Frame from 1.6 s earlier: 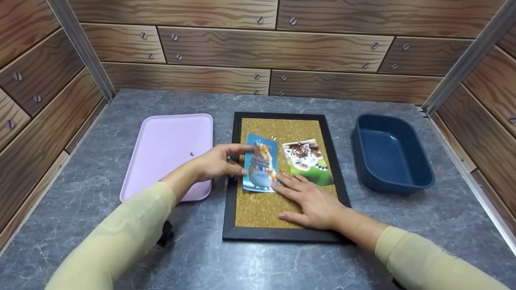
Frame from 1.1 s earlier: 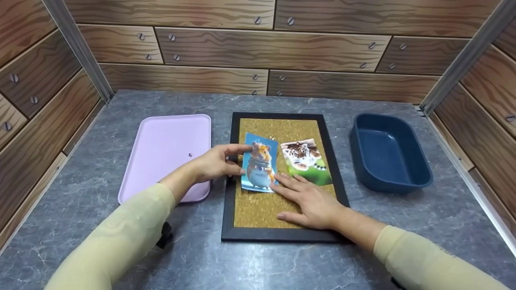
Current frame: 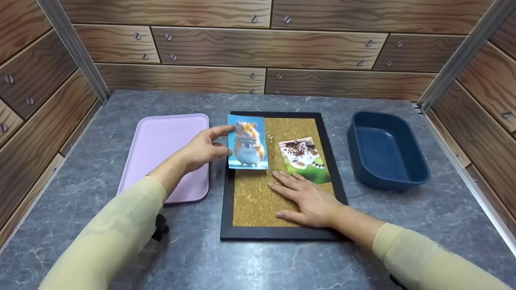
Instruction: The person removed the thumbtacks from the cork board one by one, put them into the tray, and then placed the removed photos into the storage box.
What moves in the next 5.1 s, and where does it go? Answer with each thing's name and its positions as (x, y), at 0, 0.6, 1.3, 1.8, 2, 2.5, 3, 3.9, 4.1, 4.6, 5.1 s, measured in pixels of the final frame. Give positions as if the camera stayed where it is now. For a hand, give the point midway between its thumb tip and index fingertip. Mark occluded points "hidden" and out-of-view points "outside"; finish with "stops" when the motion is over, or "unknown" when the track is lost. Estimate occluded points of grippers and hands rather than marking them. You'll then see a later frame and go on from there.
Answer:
blue hamster photo: (248, 143) (245, 137) (246, 134) (256, 129) (262, 128) (278, 122) (294, 118) (317, 115) (324, 116) (339, 121) (354, 128)
left hand: (242, 144) (239, 140) (241, 135) (250, 131) (256, 130) (271, 125) (285, 120) (308, 118) (314, 119) (327, 123) (342, 129)
right hand: (280, 201) (280, 201) (281, 200) (296, 191) (308, 182) (342, 161) (383, 149) (413, 160) (415, 163) stops

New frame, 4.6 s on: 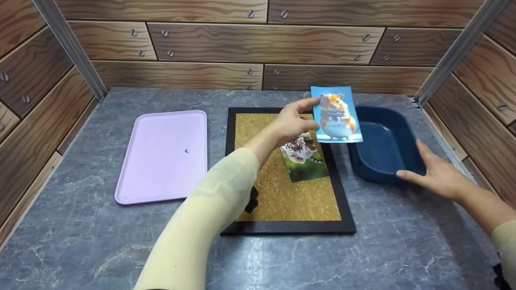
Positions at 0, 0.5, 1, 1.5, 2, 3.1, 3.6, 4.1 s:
blue hamster photo: (336, 115) (351, 122) (369, 133) (377, 138) (378, 139) (376, 142) stops
left hand: (325, 118) (340, 124) (360, 132) (370, 134) (373, 135) (375, 138) (376, 143) (379, 146)

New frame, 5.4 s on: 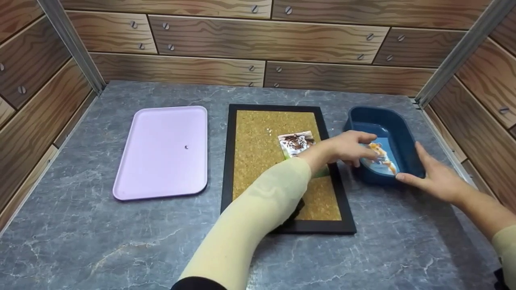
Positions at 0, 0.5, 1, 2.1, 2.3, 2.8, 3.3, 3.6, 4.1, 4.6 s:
left hand: (382, 150) (373, 140) (354, 124) (305, 117) (296, 119) (286, 123) (283, 122) (286, 120) (295, 119) (301, 125)

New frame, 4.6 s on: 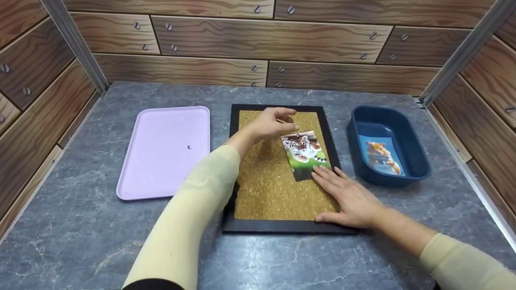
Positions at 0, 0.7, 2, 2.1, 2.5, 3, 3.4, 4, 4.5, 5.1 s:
left hand: (304, 125) (312, 127) (308, 138) (309, 139) (308, 141) (306, 142) stops

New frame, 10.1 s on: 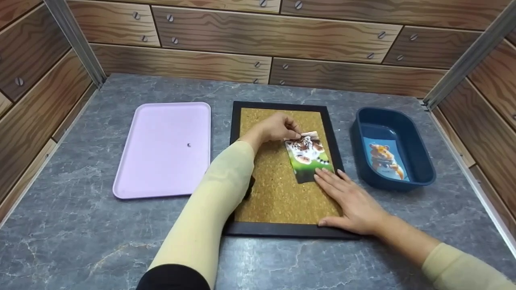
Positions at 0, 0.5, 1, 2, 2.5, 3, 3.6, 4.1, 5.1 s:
small metal thumbtack: (301, 135) (301, 126) (293, 117) (267, 101) (250, 93) (237, 89) (225, 86) (218, 84) (192, 83)
left hand: (306, 141) (306, 134) (298, 124) (273, 109) (258, 103) (246, 98) (234, 95) (227, 93) (202, 92)

